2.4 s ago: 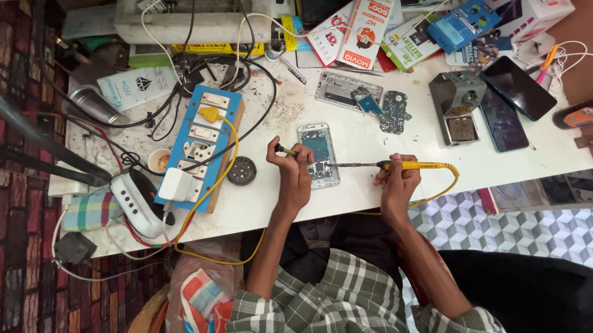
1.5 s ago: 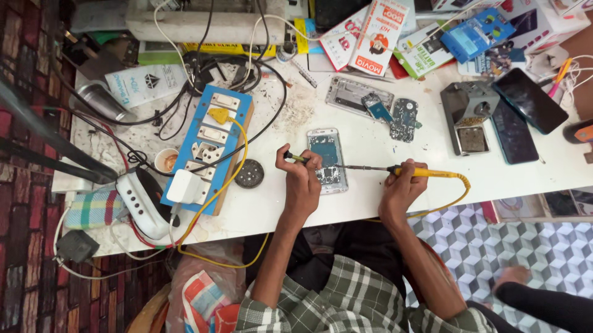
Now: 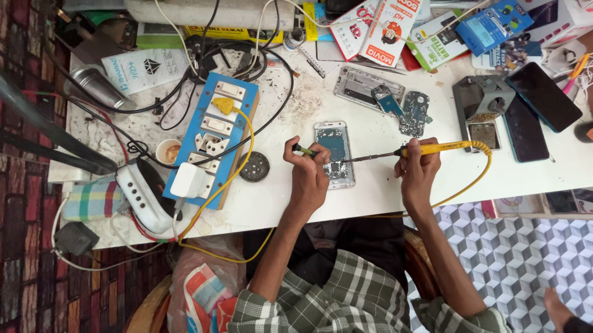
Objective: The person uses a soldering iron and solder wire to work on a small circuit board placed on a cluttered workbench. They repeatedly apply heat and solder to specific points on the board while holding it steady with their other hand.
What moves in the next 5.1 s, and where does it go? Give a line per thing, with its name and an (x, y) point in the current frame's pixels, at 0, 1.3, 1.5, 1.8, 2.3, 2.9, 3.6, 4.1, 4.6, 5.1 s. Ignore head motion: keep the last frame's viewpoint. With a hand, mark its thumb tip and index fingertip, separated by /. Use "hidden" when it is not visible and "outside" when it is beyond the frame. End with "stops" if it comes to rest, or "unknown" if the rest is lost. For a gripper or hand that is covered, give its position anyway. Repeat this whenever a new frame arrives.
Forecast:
yellow soldering iron: (404, 152) (396, 155) (400, 154) (402, 156) (410, 166) stops
right hand: (416, 138)/(412, 151) (399, 145)/(397, 151) (404, 138)/(401, 153) (411, 142)/(405, 153) (423, 154)/(416, 169) (418, 156)/(411, 167) stops

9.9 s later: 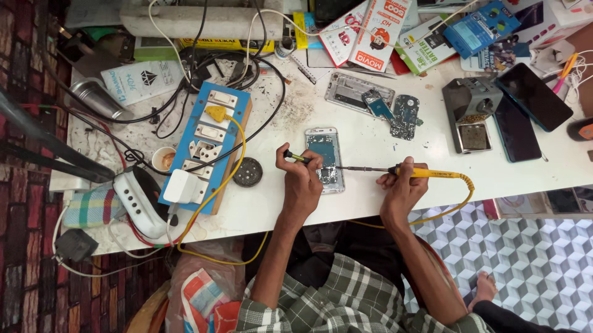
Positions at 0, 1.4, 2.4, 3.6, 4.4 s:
left hand: (311, 160)/(294, 145) (312, 158)/(294, 142) (313, 156)/(296, 143) (319, 151)/(302, 136) (318, 153)/(300, 140)

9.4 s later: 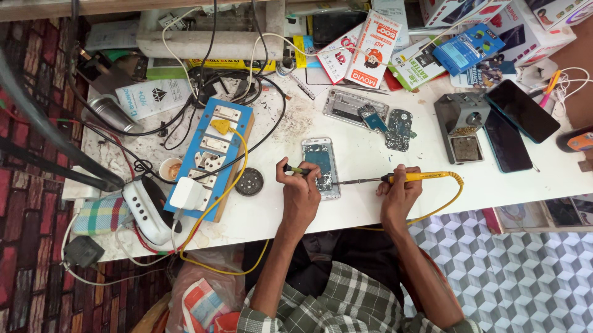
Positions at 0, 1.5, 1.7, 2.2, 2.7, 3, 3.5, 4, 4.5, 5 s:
yellow soldering iron: (391, 178) (394, 178) (397, 175) (400, 174) (409, 164) (415, 169) (410, 174) (401, 171) (398, 175) (397, 178)
small green and black screwdriver: (298, 170) (298, 169) (300, 170) (304, 158) (300, 160) (306, 157) (301, 160) stops
left hand: (313, 170)/(293, 159) (313, 169)/(297, 160) (315, 172)/(296, 158) (318, 163)/(299, 144) stops
right hand: (402, 165)/(399, 176) (406, 164)/(402, 177) (408, 167)/(406, 171) (405, 169)/(403, 171) (412, 166)/(409, 166) (416, 169)/(418, 173) (422, 169)/(414, 174) (400, 168)/(402, 168) (402, 166)/(398, 174) (399, 166)/(399, 177)

